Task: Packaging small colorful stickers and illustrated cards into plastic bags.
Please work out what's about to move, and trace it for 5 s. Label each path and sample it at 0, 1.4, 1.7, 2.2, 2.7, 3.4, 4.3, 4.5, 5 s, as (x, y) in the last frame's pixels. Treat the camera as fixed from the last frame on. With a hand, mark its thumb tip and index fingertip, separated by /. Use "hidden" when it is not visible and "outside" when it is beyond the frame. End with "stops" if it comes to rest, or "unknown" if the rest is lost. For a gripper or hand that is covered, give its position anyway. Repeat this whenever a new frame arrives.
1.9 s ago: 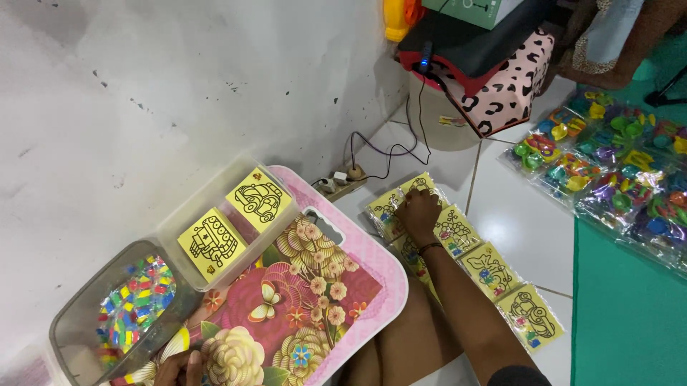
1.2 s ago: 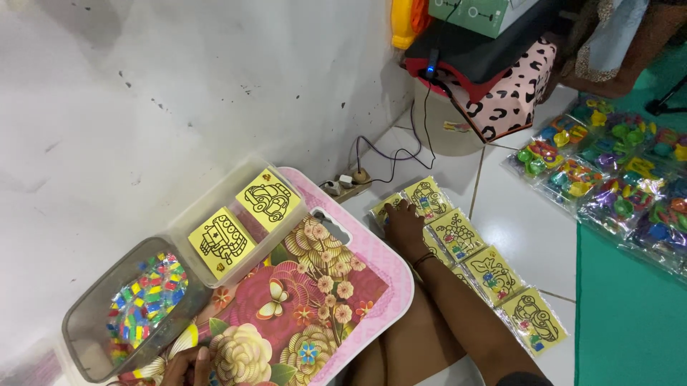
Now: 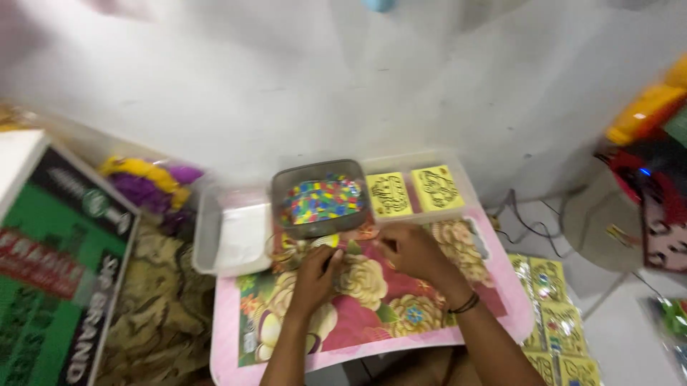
clear plastic bag: (243, 234) (243, 234) (239, 246) (262, 211) (335, 241) (336, 250) (344, 243) stops
left hand: (339, 253)/(335, 262) (252, 238)/(250, 236) (242, 238)/(237, 234) (246, 226)/(259, 208) (321, 265)/(331, 245) (323, 250)/(333, 242) (328, 244)/(337, 249) stops
right hand: (377, 242)/(379, 238) (342, 228)/(348, 235) (334, 229)/(340, 235) (349, 241)/(350, 249) (357, 237)/(353, 245) (362, 235)/(362, 244) (370, 239)/(373, 244) (375, 232)/(384, 238) (375, 221)/(364, 226)

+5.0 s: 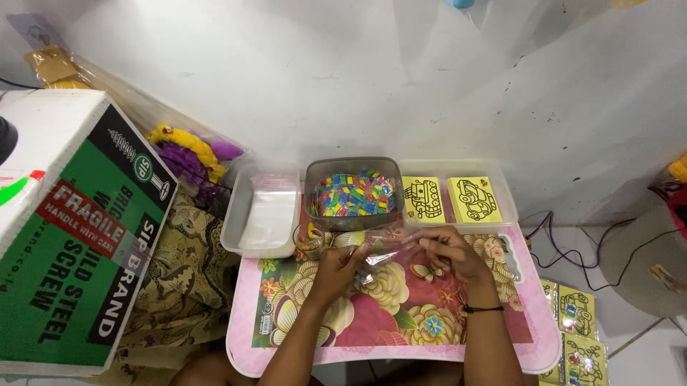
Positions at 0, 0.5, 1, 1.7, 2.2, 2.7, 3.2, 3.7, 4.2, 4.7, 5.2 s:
left hand: (365, 248)/(372, 254) (354, 242)/(365, 260) (347, 243)/(372, 257) (367, 256)/(370, 260) (362, 250)/(363, 263) (363, 250)/(364, 262) (366, 256)/(366, 261) stops
right hand: (423, 240)/(407, 241) (419, 241)/(404, 238) (423, 235)/(404, 229) (424, 231)/(404, 224) (433, 228)/(416, 233) (451, 225)/(432, 223) (397, 184)/(390, 181) (339, 208)/(369, 218) (340, 207)/(348, 215) (339, 203)/(349, 212) (358, 206)/(360, 199)

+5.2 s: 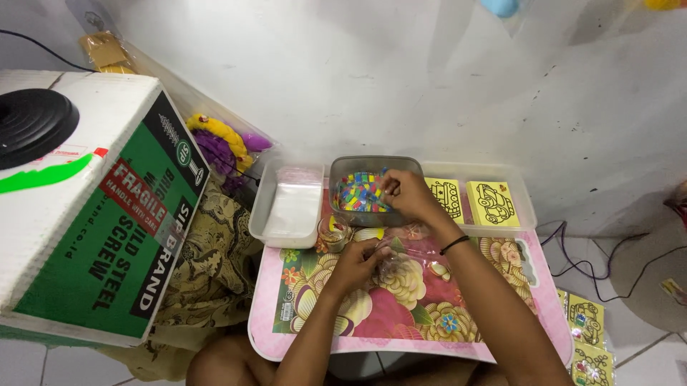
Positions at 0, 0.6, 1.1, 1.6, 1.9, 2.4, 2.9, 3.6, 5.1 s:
strip of small colorful stickers: (380, 191) (437, 200) (460, 241) (431, 247) (427, 252) (422, 251) (463, 238) (422, 195) hidden
right hand: (381, 202)/(383, 195) (444, 201)/(442, 195) (468, 242)/(464, 229) (448, 259)/(437, 231) (438, 256)/(434, 250) (432, 254)/(440, 257) (454, 247)/(450, 244) (429, 202)/(428, 188) (467, 200)/(472, 198)

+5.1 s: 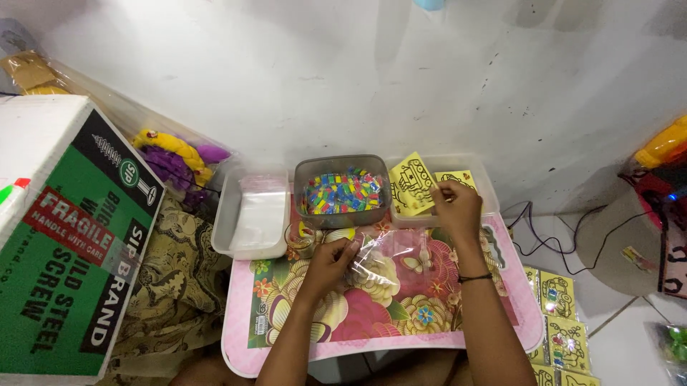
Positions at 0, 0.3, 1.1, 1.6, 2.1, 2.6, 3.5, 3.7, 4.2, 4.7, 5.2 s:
yellow tank picture card: (412, 184) (450, 194) (449, 241) (436, 238) (435, 239) (432, 241) (406, 242) (400, 240) (385, 244) (375, 246) (375, 247)
left hand: (357, 244)/(356, 259) (356, 245)/(357, 259) (358, 247)/(355, 261) (357, 246)/(353, 261) (358, 246)/(351, 258) (356, 244)/(353, 253) (354, 243)/(355, 255) (351, 241)/(354, 251) (357, 249)/(356, 244) stops
right hand: (428, 191)/(433, 189) (461, 211)/(484, 186) (461, 252)/(468, 230) (444, 250)/(459, 226) (447, 246)/(462, 221) (448, 243)/(460, 227) (414, 241)/(424, 228) (407, 239)/(408, 228) (406, 247)/(404, 237) (407, 244)/(403, 235) (399, 249)/(399, 244)

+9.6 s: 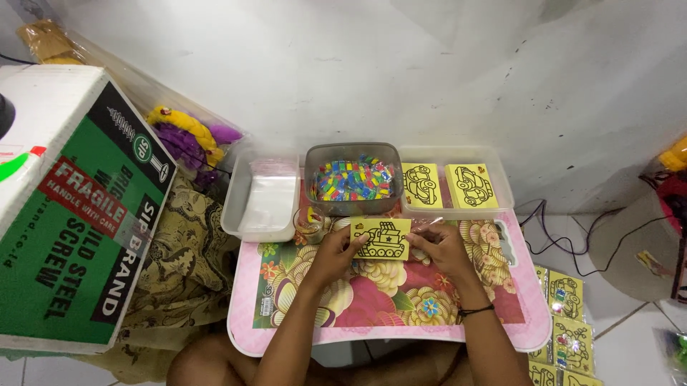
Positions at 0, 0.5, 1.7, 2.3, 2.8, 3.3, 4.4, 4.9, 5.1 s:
strip of small colorful stickers: hidden hidden (329, 194) (366, 180) (452, 218) (421, 230) (375, 237) (372, 233) (373, 232)
left hand: (366, 236)/(372, 233) (363, 232)/(369, 229) (364, 233)/(370, 231) (364, 233)/(369, 228) (362, 234)/(368, 228) (363, 236)/(369, 232) (367, 244)/(371, 245) stops
right hand: (411, 238)/(410, 237) (429, 222)/(424, 223) (329, 192)/(338, 194) (368, 190)/(368, 180) (467, 215)/(468, 210) (441, 231)/(439, 225) (398, 241)/(397, 234) (390, 239)/(390, 240) (390, 239)/(389, 237)

